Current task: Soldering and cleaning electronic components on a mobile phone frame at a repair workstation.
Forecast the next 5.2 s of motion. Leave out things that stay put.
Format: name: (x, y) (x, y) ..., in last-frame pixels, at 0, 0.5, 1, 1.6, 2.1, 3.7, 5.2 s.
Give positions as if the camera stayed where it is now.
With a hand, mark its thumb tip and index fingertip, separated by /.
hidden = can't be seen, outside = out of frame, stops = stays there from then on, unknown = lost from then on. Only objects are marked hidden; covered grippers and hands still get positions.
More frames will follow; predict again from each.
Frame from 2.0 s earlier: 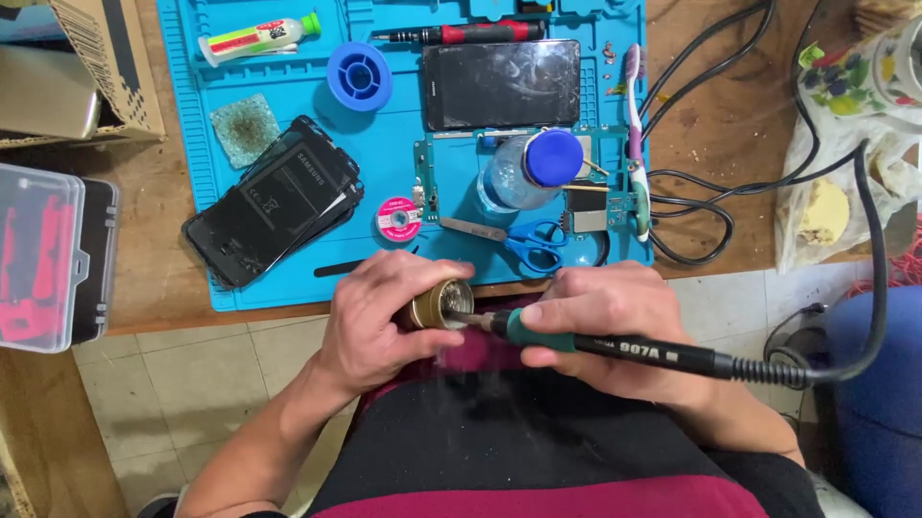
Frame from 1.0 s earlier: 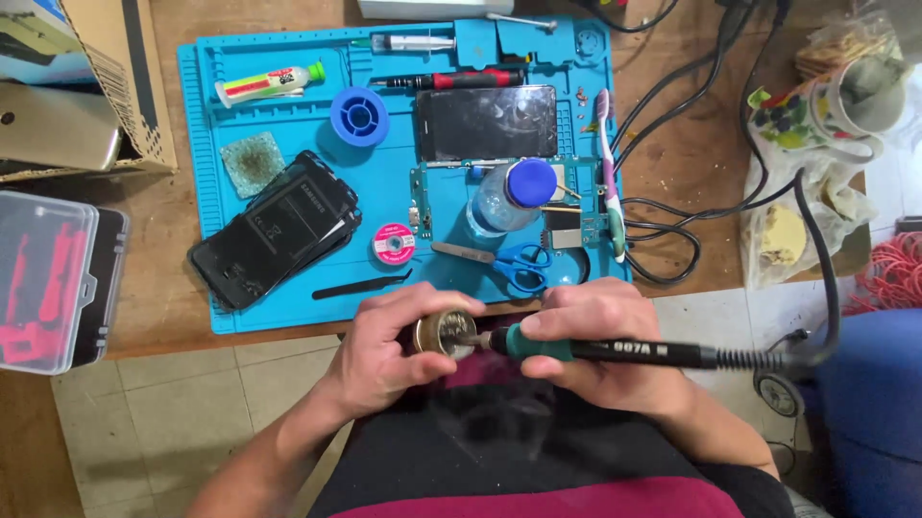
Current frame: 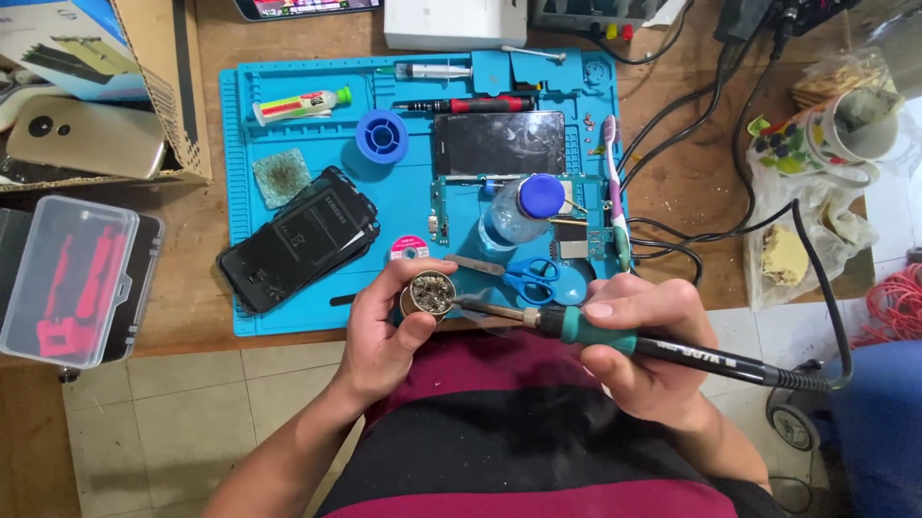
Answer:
soldering iron with green grip: (598, 331) (506, 370) (469, 359) (490, 322) (654, 326) (479, 27) (447, 55)
small round tin of brass wool: (429, 295) (406, 335) (431, 311) hidden hidden hidden (436, 307)
left hand: (432, 323)/(450, 267) (454, 336)/(444, 289) (452, 326)/(446, 279) (462, 320)/(424, 302) (453, 316)/(434, 289) (461, 265)/(468, 263) (456, 325)/(456, 280)
right hand: (582, 353)/(590, 312) (543, 402)/(523, 361) (494, 401)/(475, 349) (516, 375)/(517, 342) (755, 422)/(707, 354) (530, 48)/(518, 36) (495, 86)/(488, 59)

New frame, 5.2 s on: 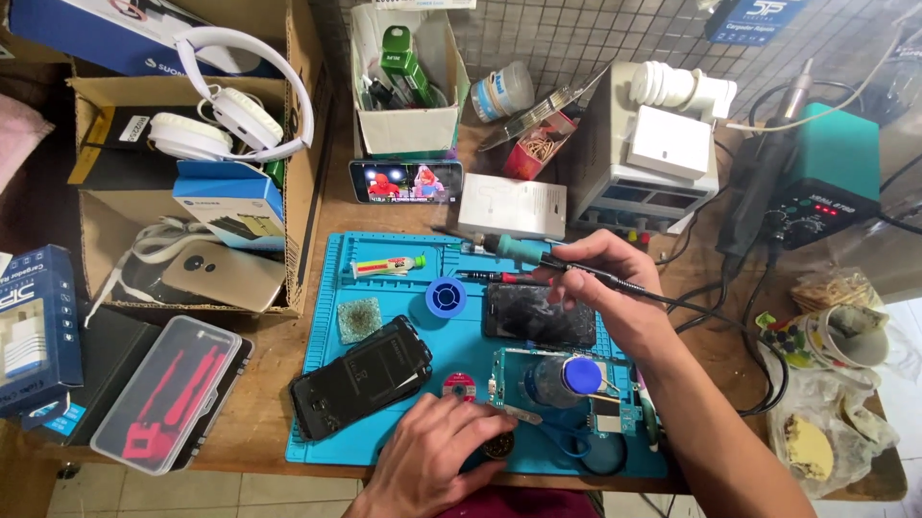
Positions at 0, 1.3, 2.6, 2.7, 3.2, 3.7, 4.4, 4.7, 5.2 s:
soldering iron with green grip: (530, 253) (841, 379) (653, 502) (653, 504) (681, 500) (666, 492) (655, 496) (649, 495) (689, 509)
small round tin of brass wool: (497, 445) (464, 432) (472, 429) stops
worn green square sponge: (359, 319) (359, 319) (359, 319) (359, 319) (359, 300) (338, 354) (356, 343) (339, 314) (390, 383)
stack of black Samsung phone frames: (362, 377) (362, 377) (362, 377) (362, 377) (362, 377) (377, 356) (374, 344) (358, 316) (344, 322)
left hand: (507, 464)/(512, 420) (469, 445)/(487, 403) (354, 315)/(350, 297) (366, 322)/(360, 288) (349, 305)/(363, 279) (397, 386)/(336, 345) (398, 374)/(355, 335) (387, 339)/(340, 305) (431, 383)/(411, 362)
right hand: (564, 279)/(558, 258) (827, 438)/(803, 412) outside/(663, 510) outside/(664, 515) outside/(693, 512) outside/(680, 506) outside/(662, 508) outside/(655, 506) outside

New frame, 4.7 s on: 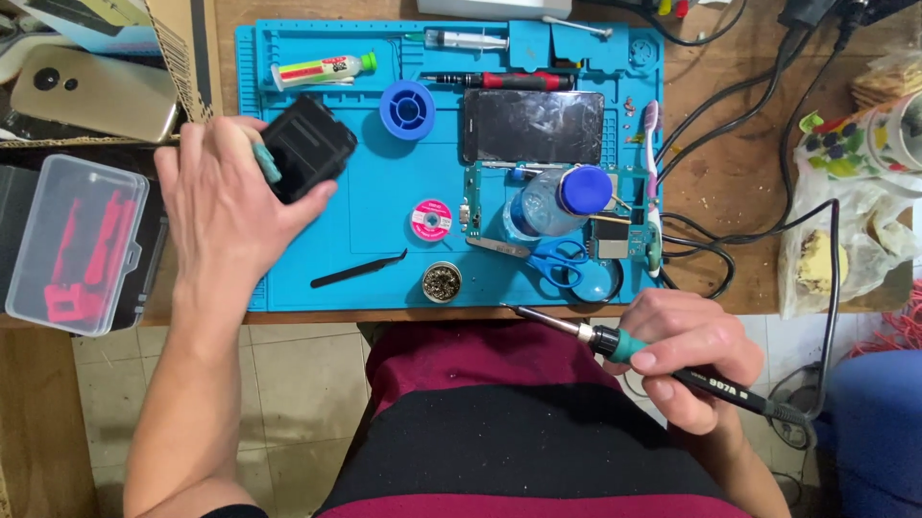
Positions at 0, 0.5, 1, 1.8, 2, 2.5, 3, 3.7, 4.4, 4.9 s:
soldering iron with green grip: (637, 351) (682, 361) (669, 347) (684, 359) (701, 358) (725, 359) (617, 348) (678, 384) (655, 403) (633, 382)
small round tin of brass wool: (441, 282) (441, 282) (441, 282) (441, 282) (441, 282) (437, 283) (409, 262) stops
worn green square sponge: (265, 160) (346, 238) (371, 227) (380, 229) (369, 221) stops
stack of black Samsung phone frames: (288, 160) (272, 172) stops
solder wire tube with blue cap: (536, 174) hidden hidden hidden hidden hidden hidden hidden hidden (313, 254)
left hand: (328, 187)/(249, 144) (383, 237)/(355, 213) (396, 212)/(411, 192) (374, 195)/(376, 190) (368, 215)/(360, 197) (458, 305)/(439, 261) (330, 251)/(302, 210) (501, 182)/(529, 157) (447, 189)/(453, 163) (293, 237)/(284, 209)
right hand: (655, 378)/(643, 362) (707, 389)/(675, 376) (698, 369)/(661, 347) (720, 382)/(691, 372) (752, 400)/(701, 375) (792, 396)/(718, 380) (657, 374)/(609, 365) (746, 422)/(676, 399) (717, 430)/(653, 412) (657, 412)/(649, 396)

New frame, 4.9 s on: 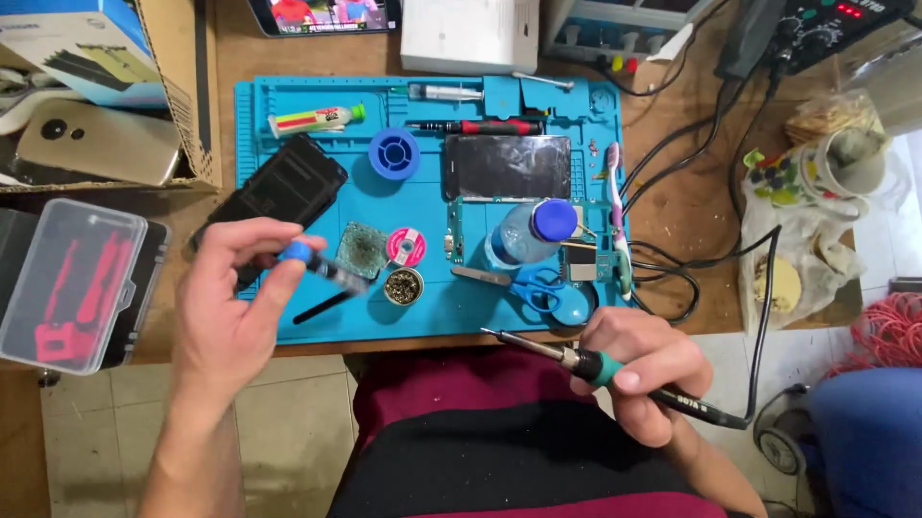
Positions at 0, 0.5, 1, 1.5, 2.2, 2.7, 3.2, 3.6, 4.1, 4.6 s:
soldering iron with green grip: (611, 373) (613, 363) (613, 358) (614, 356) (610, 349) (606, 348) stops
solder wire tube with blue cap: (323, 266) (452, 361) (389, 341) (394, 339) (399, 334) (400, 333) (400, 330) (405, 331) (409, 331) (415, 328)
left hand: (299, 257)/(290, 232) (447, 371)/(446, 344) (410, 345)/(404, 315) (415, 336)/(410, 316) (420, 334)/(413, 313) (419, 332)/(415, 312) (420, 324)/(414, 308) (426, 325)/(420, 309) (428, 329)/(424, 309) (433, 323)/(431, 306)
right hand: (633, 398)/(625, 384) (623, 388)/(635, 363) (614, 379)/(633, 350) (610, 375)/(631, 351) (607, 371)/(622, 344) (603, 369)/(614, 343) stops

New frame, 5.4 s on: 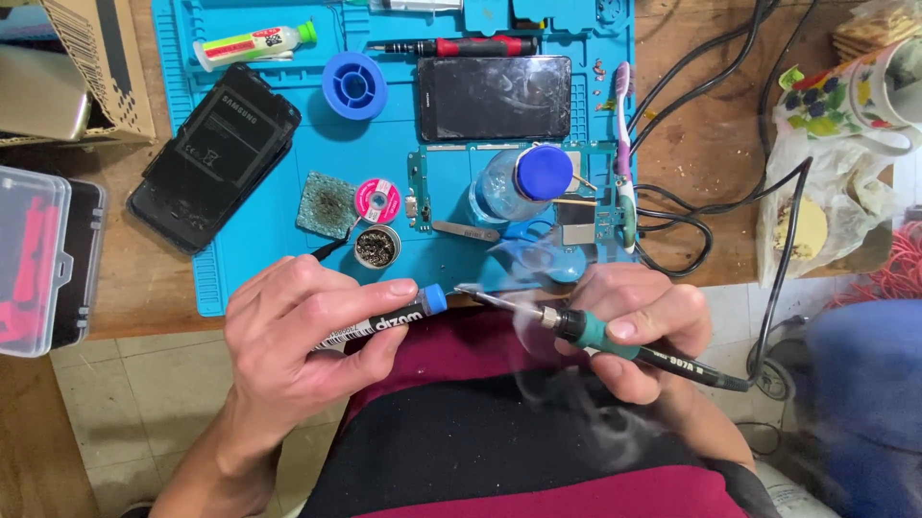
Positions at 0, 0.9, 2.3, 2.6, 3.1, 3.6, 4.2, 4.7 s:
soldering iron with green grip: (602, 335) (603, 338) (548, 338) (529, 322) (502, 303) (487, 300) (480, 315) (472, 323)
small round tin of brass wool: (376, 246) (376, 246) (376, 246) (394, 283) (399, 288) (395, 295) (405, 301) (404, 297)
solder wire tube with blue cap: (379, 321) (381, 319) (276, 208) stops
left hand: (408, 307)/(403, 290) (409, 305)/(404, 288) (411, 271)/(378, 235) (429, 306)/(407, 254) (434, 311)/(415, 255) (421, 317)/(416, 263) (431, 318)/(431, 268) (430, 314)/(428, 263)
right hand: (602, 357)/(618, 333) (604, 360)/(616, 334) (545, 357)/(542, 353) (530, 348)/(526, 323) (499, 330)/(497, 302) (469, 318)/(467, 287) (467, 326)/(454, 303) (466, 345)/(454, 331)

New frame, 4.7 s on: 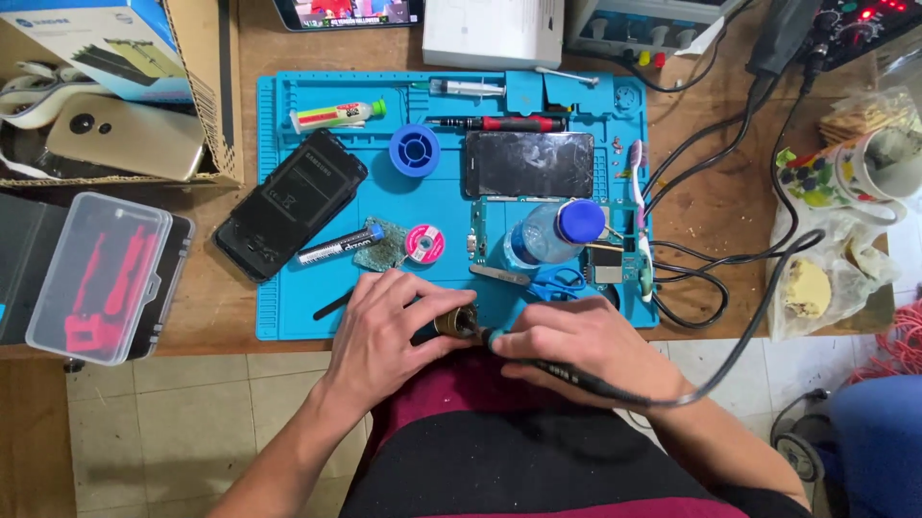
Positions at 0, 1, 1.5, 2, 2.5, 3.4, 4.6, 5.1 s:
soldering iron with green grip: (513, 348) (523, 333) (521, 333) (519, 333) (522, 338) (527, 334) (615, 354) (622, 368)
small round tin of brass wool: (455, 321) (451, 316) (451, 316) (452, 316) (453, 317) (453, 317) (453, 306) (453, 300)
left hand: (470, 343)/(471, 297) (467, 341)/(466, 293) (466, 340)/(465, 293) (467, 339)/(465, 293) (468, 340)/(466, 295) (469, 341)/(467, 295) (468, 331)/(462, 281) (466, 321)/(458, 280)
right hand: (507, 367)/(496, 355) (515, 346)/(503, 328) (514, 349)/(502, 331) (517, 349)/(504, 331) (516, 352)/(505, 336) (518, 347)/(508, 329) (623, 381)/(630, 351) (620, 397)/(638, 371)

